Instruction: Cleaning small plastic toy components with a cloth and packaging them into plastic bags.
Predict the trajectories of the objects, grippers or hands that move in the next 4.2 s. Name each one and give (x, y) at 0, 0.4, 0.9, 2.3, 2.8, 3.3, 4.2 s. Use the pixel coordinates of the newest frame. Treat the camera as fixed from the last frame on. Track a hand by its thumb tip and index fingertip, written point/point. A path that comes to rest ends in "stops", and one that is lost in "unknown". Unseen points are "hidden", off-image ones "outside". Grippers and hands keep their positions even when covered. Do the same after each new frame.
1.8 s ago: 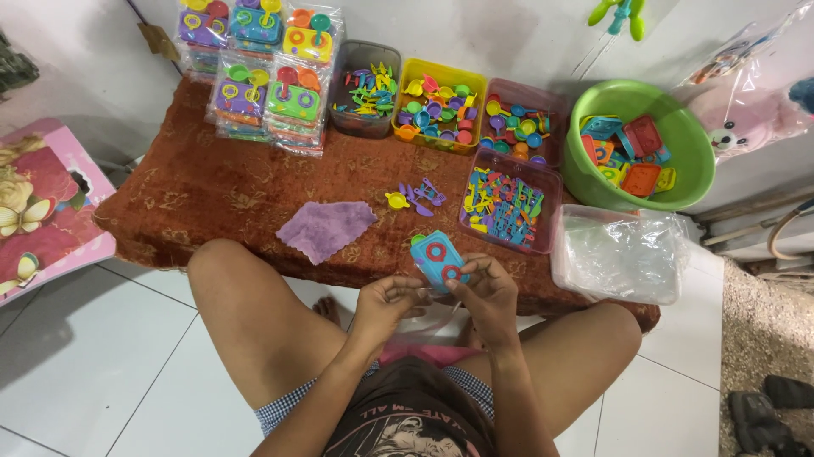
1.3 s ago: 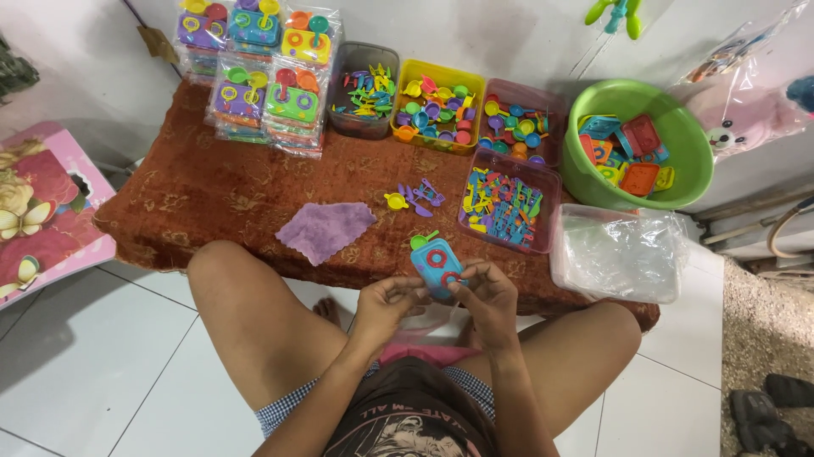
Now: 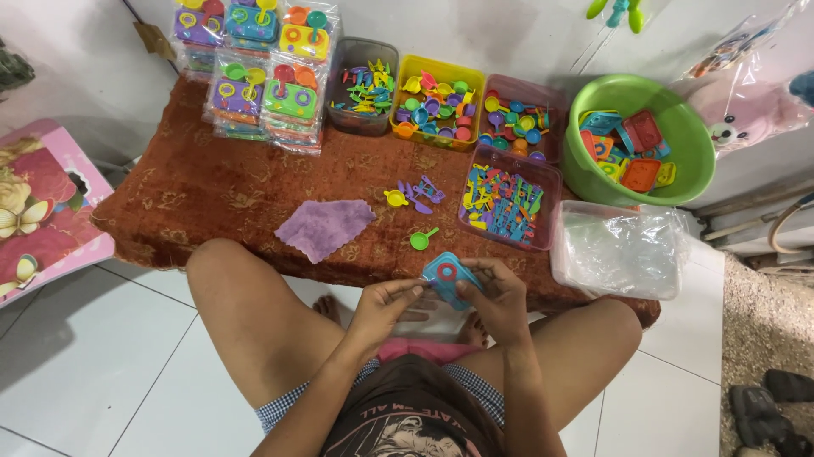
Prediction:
blue toy stove with red burners: (452, 281) (460, 281) (457, 283) (441, 292) (438, 284) (434, 284) (427, 295)
small clear plastic bag: (430, 314) (435, 312) (435, 311) (438, 292) (437, 279) stops
left hand: (425, 292)/(428, 281) (423, 290)/(427, 282) (424, 292)/(426, 288) (425, 276)/(430, 271) (425, 271)/(429, 264) (426, 264)/(429, 264) (426, 315)/(414, 272)
right hand: (454, 286)/(460, 263) (475, 275)/(474, 266) (469, 277)/(471, 267) (454, 272)/(461, 245) (452, 274)/(450, 270) (442, 273)/(441, 271) (460, 274)/(463, 273)

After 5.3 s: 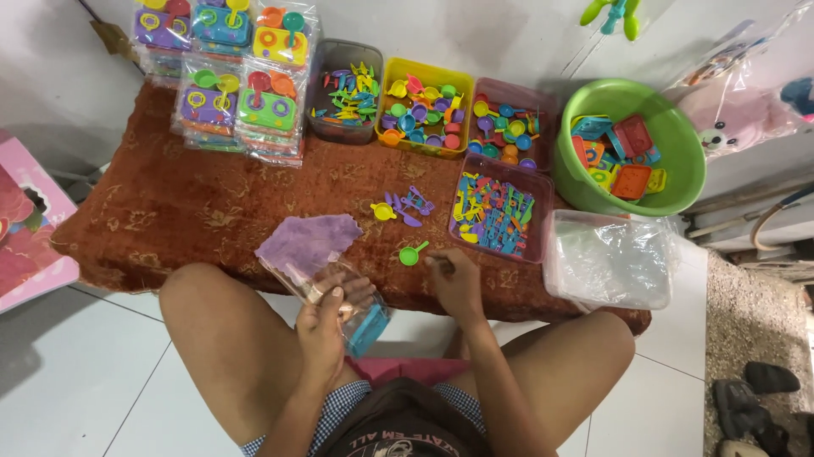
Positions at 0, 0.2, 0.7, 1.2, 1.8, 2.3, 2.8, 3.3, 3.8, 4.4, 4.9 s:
blue toy stove with red burners: (368, 330) (366, 328) (372, 331) (379, 337) (387, 341) (406, 346) (410, 354) (406, 376) (412, 369) (414, 350) (416, 351)
small clear plastic bag: (338, 298) (336, 296) (351, 294) (360, 289) (392, 284) (420, 299) (425, 305) (419, 314) (421, 308) (425, 300) (427, 299)
small blue toy utensil pair: hidden hidden hidden hidden (441, 231) (427, 268) (437, 271) (433, 297) (423, 282) (438, 269) (443, 285)
left hand: (337, 293)/(343, 276) (338, 290)/(342, 273) (354, 293)/(360, 278) (360, 287)/(372, 275) (399, 294)/(405, 284) (424, 311)/(429, 298) (426, 317)/(434, 306) (424, 320)/(433, 301) (428, 315)/(438, 297) (423, 350)/(438, 329) (420, 348)/(433, 328)
right hand: (428, 263)/(429, 256) (416, 247)/(413, 238) (414, 206)/(415, 194) (405, 202)/(406, 194) (450, 224)/(448, 217) (438, 270)/(433, 264) (447, 271)/(445, 268) (434, 286)/(431, 290) (431, 279)/(423, 260) (451, 266)/(438, 252) (454, 269)/(436, 263)

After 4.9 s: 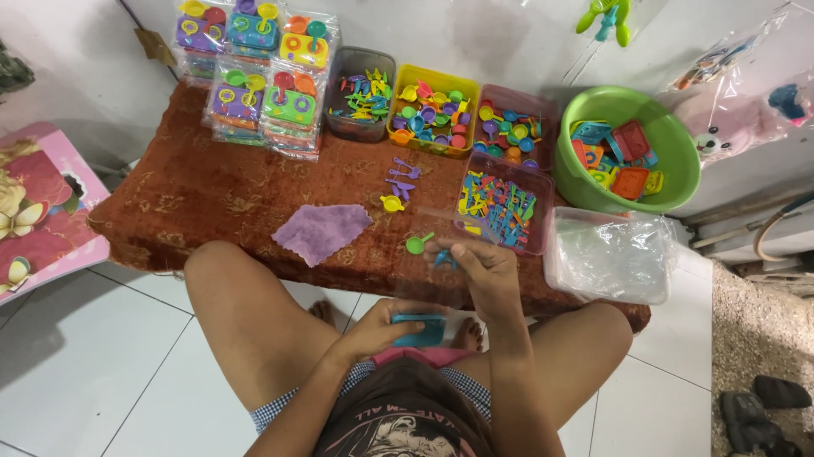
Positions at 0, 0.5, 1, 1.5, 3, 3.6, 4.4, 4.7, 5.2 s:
blue toy stove with red burners: (418, 330) (419, 328) (417, 317) (416, 316) (420, 305) (417, 305) (418, 301) (417, 294) (397, 302)
small clear plastic bag: (430, 277) (437, 268) (441, 260) (444, 249) (435, 238) (447, 241) (453, 239) (461, 238) (413, 242)
small blue toy utensil pair: (445, 259) (431, 285) (431, 287) (424, 301) hidden hidden hidden hidden hidden
left hand: (422, 326)/(436, 309) (422, 322)/(435, 305) (413, 321)/(429, 293) (413, 318)/(427, 293) (412, 293)/(426, 280) (409, 288)/(421, 279) (408, 285)/(421, 276) (411, 290)/(423, 277) (393, 291)/(400, 284)
right hand: (456, 244)/(439, 239) (434, 271)/(428, 251) (438, 269)/(435, 265) (424, 291)/(424, 272) (423, 274)/(431, 265) (422, 279)/(427, 266) (426, 274)/(429, 266) (432, 270)/(427, 262) (426, 249)/(426, 245)

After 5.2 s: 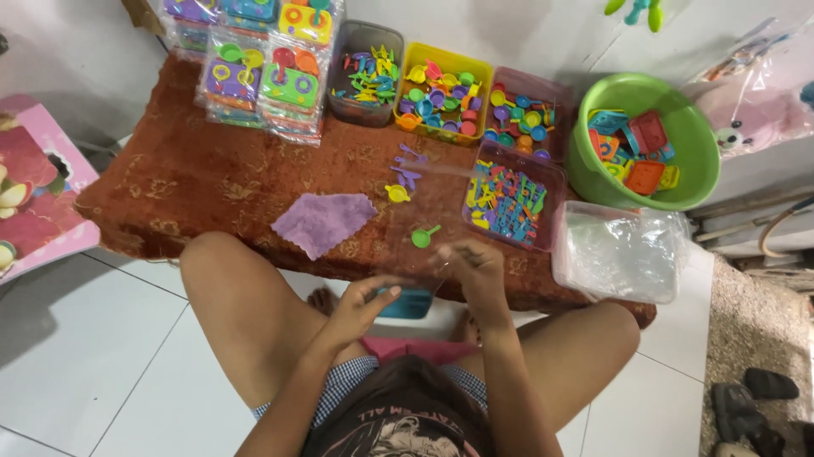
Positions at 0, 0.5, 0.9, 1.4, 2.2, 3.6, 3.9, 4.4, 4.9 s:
blue toy stove with red burners: (404, 302) (372, 300) (377, 293) (398, 291) (442, 305) (420, 331) (427, 309) (423, 323) (424, 305)
small clear plastic bag: (424, 241) (375, 230) (379, 227) (406, 232) (444, 276) (442, 292) (450, 284) (442, 286) (444, 255)
purple two-piece toy utensil set: (406, 176) (406, 176) (406, 181) (429, 214) (450, 266) (463, 252) (453, 263) (441, 265) (451, 242)
left hand: (401, 292)/(408, 283) (363, 293)/(377, 280) (368, 287)/(382, 273) (391, 287)/(405, 272) (389, 276)/(402, 252) (445, 277)/(459, 260) (447, 283)/(460, 265) (444, 281)/(456, 258) (451, 259)/(456, 222)
right hand: (437, 249)/(437, 245) (421, 184)/(418, 174) (413, 185)/(416, 173) (435, 217)/(438, 207) (461, 261)/(459, 258) (467, 256)/(460, 244) (458, 264)/(446, 257) (460, 250)/(464, 193) (431, 281)/(427, 264)

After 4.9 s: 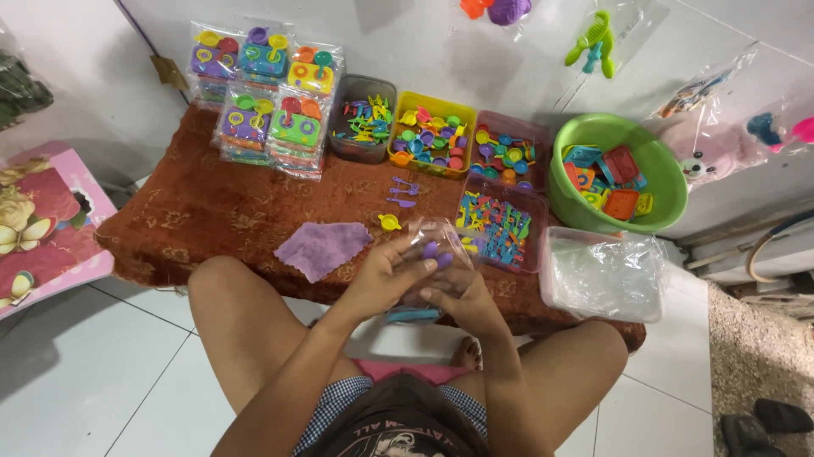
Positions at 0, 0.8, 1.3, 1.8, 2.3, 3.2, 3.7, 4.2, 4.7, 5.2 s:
blue toy stove with red burners: (413, 315) (418, 335) (420, 339) (419, 330) (421, 332) (422, 322) (421, 321) (420, 317) (418, 314) (415, 306)
small clear plastic bag: (431, 268) (429, 281) (430, 281) (438, 270) (443, 273) (444, 262) (449, 264) (452, 262) (447, 259) (440, 256)
purple two-piece toy utensil set: (436, 255) (427, 260) (420, 273) (416, 293) (417, 300) (415, 297) (420, 299) (420, 301) (420, 305) hidden
left hand: (435, 267)/(440, 234) (409, 324)/(421, 309) (413, 333)/(425, 313) (409, 326)/(419, 310) (409, 324)/(422, 306) (401, 312)/(410, 301) (403, 314)/(413, 303) (403, 311)/(412, 300) (402, 304)/(409, 294) (407, 308)/(409, 287)
right hand: (421, 295)/(417, 279) (443, 259)/(424, 265) (439, 268)/(430, 251) (436, 270)/(432, 258) (425, 290)/(423, 273) (419, 297)/(423, 284) (419, 293)/(426, 288) (425, 287)/(430, 277) (420, 295)/(424, 277) (421, 290)/(414, 289)

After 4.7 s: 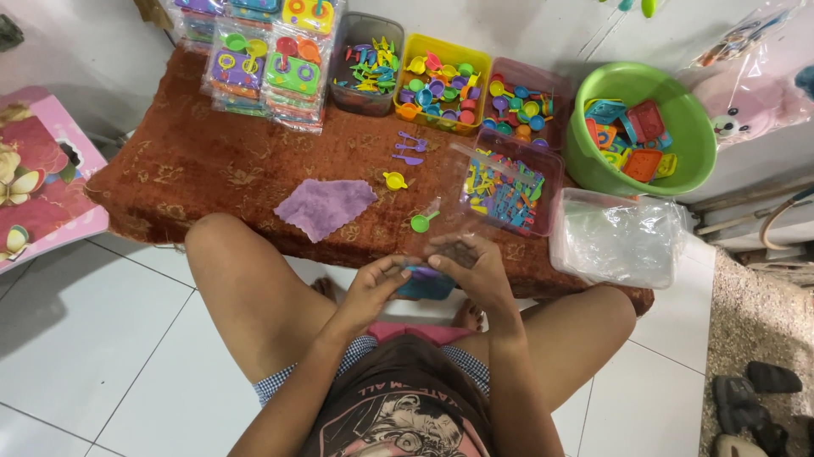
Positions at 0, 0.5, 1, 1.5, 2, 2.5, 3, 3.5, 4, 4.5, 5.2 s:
blue toy stove with red burners: (426, 283) (423, 274) (386, 274) (357, 241) (353, 236) (381, 258) (420, 288) (424, 288) (424, 288) (428, 298) (428, 294)
small clear plastic bag: (458, 226) (451, 223) (395, 236) (349, 199) (347, 193) (387, 207) (435, 237) (436, 243) (433, 240) (439, 247) (448, 238)
purple three-piece toy utensil set: (410, 149) (410, 149) (410, 149) (410, 149) (410, 138) (434, 146) (448, 178) (442, 207) (435, 226) (443, 236) (440, 267)
left hand: (410, 272)/(417, 262) (415, 277)/(417, 255) (378, 243)/(389, 228) (343, 211)/(352, 200) (339, 205)/(350, 198) (379, 219)/(387, 211) (420, 249)/(427, 239) (423, 252)/(432, 241) (422, 254)/(429, 240) (434, 269)/(441, 249) (424, 295)/(432, 284)
right hand: (429, 263)/(433, 244) (431, 258)/(423, 257) (392, 283)/(391, 264) (395, 159)/(396, 151) (401, 166)/(400, 154) (459, 148)/(468, 130) (484, 188)/(499, 170) (468, 196)/(470, 186) (464, 211)/(468, 190) (464, 223)/(452, 219) (465, 226)/(449, 213)

